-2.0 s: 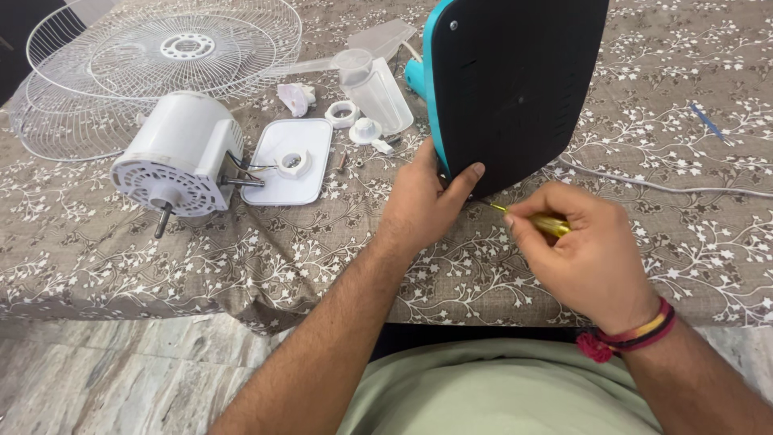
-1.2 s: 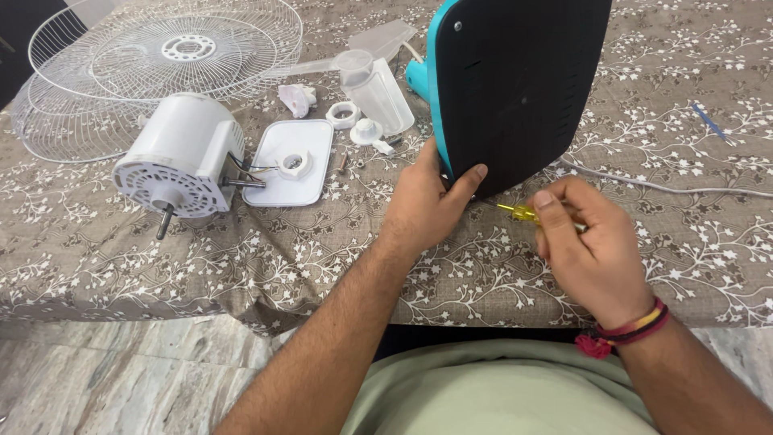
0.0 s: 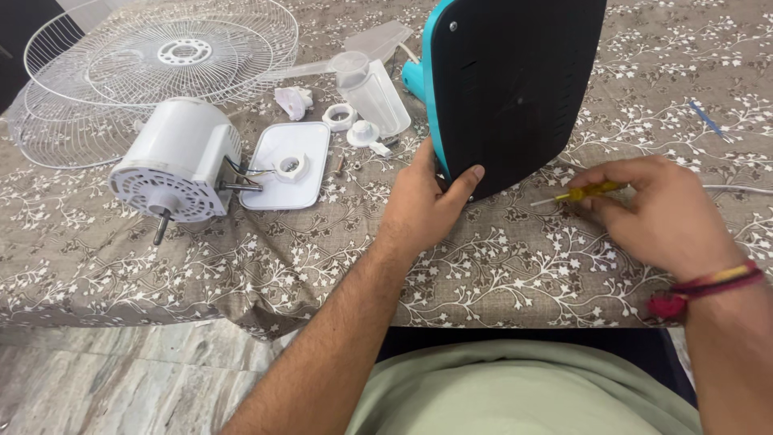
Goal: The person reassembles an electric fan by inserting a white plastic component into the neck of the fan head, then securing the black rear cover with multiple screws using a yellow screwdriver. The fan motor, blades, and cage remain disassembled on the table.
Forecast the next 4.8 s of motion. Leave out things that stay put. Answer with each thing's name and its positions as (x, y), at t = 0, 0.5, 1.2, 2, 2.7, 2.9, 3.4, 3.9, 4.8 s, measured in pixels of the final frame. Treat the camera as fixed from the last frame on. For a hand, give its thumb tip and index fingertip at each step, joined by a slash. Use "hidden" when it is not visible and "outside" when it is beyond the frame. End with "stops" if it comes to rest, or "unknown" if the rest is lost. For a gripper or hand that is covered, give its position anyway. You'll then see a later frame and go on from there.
right hand: (595, 203)/(579, 179) (483, 212)/(487, 195) (472, 199)/(482, 205) (474, 196)/(479, 200) (472, 206)/(478, 201) (469, 204)/(485, 201) (473, 203)/(481, 204) stops

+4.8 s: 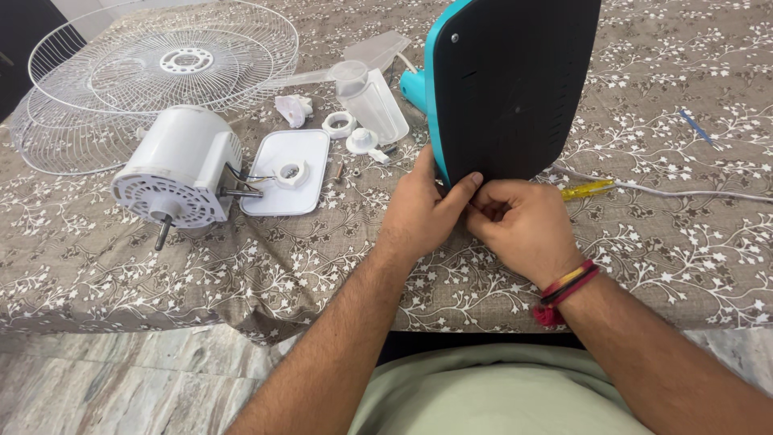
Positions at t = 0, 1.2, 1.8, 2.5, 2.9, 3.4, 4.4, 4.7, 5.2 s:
black and teal fan base: (510, 94) (511, 90) (511, 90) (511, 90) (511, 90) (488, 93) (482, 115) (486, 116) (494, 110)
yellow screwdriver: (574, 191) (574, 191) (574, 191) (574, 191) (568, 193) (568, 191) (585, 101) (519, 161) (510, 208)
small silver screw: hidden (482, 199) (465, 213) hidden hidden hidden hidden hidden hidden
left hand: (475, 179)/(450, 154) (481, 207)/(481, 190) (453, 216)/(452, 208) (292, 165)/(277, 158) (461, 173)/(425, 126) (432, 138)/(391, 68) (437, 179)/(415, 153) (428, 165)/(419, 146) (445, 192)/(421, 154)
right hand: (470, 212)/(477, 213) (483, 204)/(472, 212) (478, 210)/(471, 215) (478, 213)/(475, 215) (547, 197)/(540, 178) (591, 202)/(590, 185) (583, 131)/(578, 119) (546, 187)/(530, 169) (523, 220)/(519, 214)

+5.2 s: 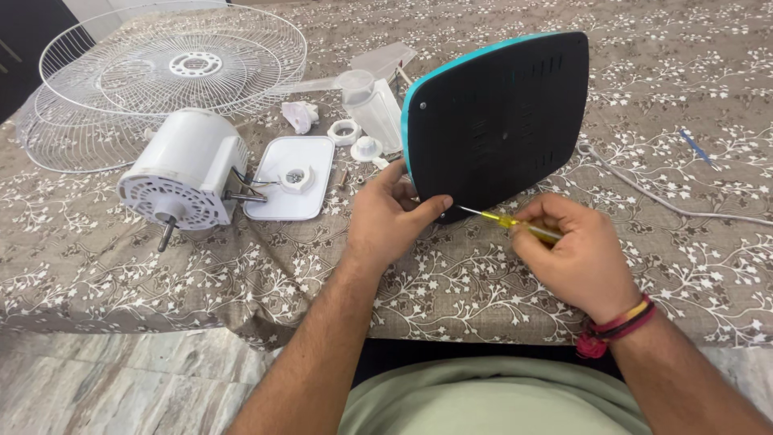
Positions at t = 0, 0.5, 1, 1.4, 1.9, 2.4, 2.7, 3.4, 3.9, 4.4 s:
yellow screwdriver: (510, 222) (502, 244) (501, 239) (499, 240) (492, 235) (503, 239) (504, 231) (511, 233) (503, 241) (500, 231)
left hand: (447, 204)/(424, 166) (459, 202)/(438, 168) (454, 200)/(436, 176) (454, 200)/(433, 174) stops
right hand: (523, 233)/(518, 228) (507, 245)/(512, 253) (496, 233)/(500, 238) (486, 236)/(489, 230) (503, 224)/(507, 227) (487, 238)/(483, 232) (500, 223)/(510, 226) (513, 222)/(513, 230) (498, 235)/(505, 230) (505, 224)/(503, 231)

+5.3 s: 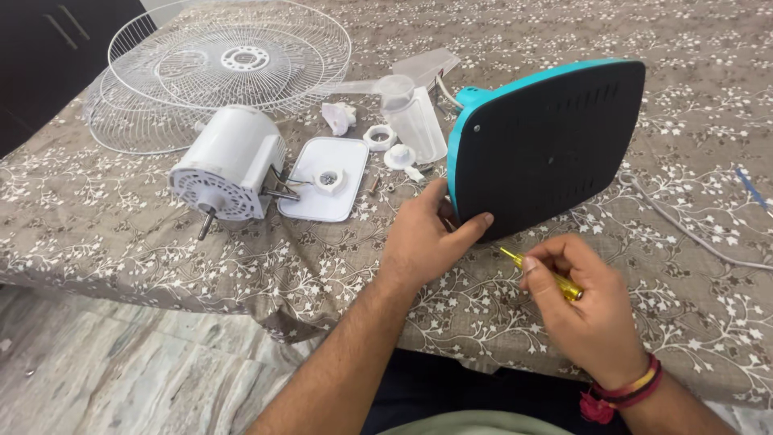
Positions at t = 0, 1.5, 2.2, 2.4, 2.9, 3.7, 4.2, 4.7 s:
black and teal fan base: (543, 149) (530, 162) (527, 164) (526, 166) (531, 157) (541, 157) stops
yellow screwdriver: (531, 268) (520, 272) (516, 282) (515, 282) (521, 272) (527, 263) (528, 267) (524, 273)
left hand: (486, 222)/(462, 204) (462, 217)/(456, 190) (481, 224)/(458, 191) (483, 225)/(459, 191) (486, 227)/(457, 200) (478, 224)/(461, 191) stops
right hand: (533, 265)/(529, 264) (517, 270)/(520, 272) (506, 291)/(510, 283) (507, 292)/(505, 286) (515, 268)/(521, 268) (526, 275)/(521, 270) (521, 271)/(521, 264) (515, 274)/(524, 270)

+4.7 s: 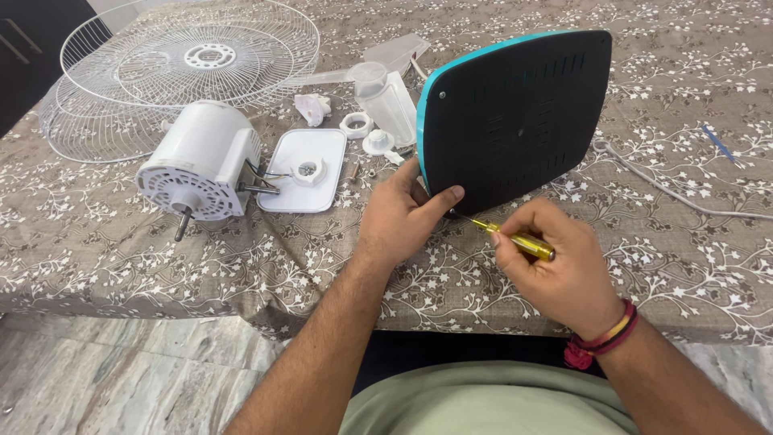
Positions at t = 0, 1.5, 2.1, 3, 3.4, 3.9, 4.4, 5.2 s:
yellow screwdriver: (506, 236) (507, 238) (509, 238) (502, 237) (503, 234) (504, 234) (606, 203) (602, 202)
right hand: (498, 237)/(507, 234) (494, 234)/(495, 227) (497, 229)/(498, 228) (498, 235)/(509, 223) (504, 223)/(510, 222) (501, 230)/(503, 228) (620, 212)/(615, 195) (453, 220)/(458, 214)

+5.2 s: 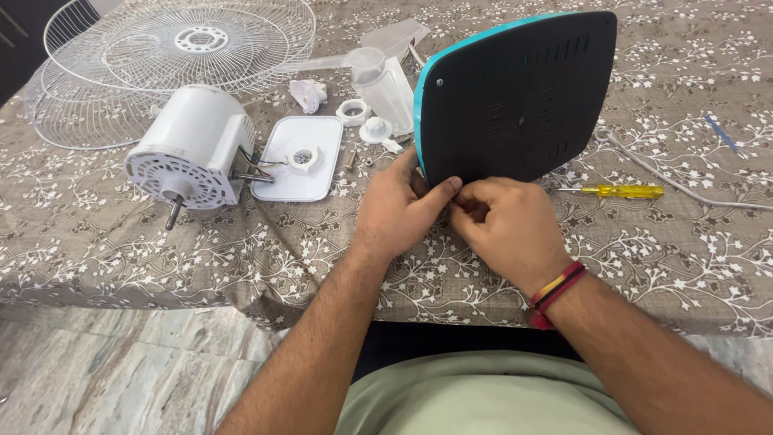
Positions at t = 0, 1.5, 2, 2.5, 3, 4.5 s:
left hand: (455, 183)/(438, 162) (456, 175)/(439, 165) (454, 175)/(439, 162) (453, 173)/(438, 160) (454, 173)/(439, 164) (427, 179)/(423, 173)
right hand: (454, 209)/(460, 203) (558, 196)/(568, 173) (454, 210)/(463, 205) (454, 213)/(460, 203) (454, 211)/(460, 203) (476, 190)/(465, 187)

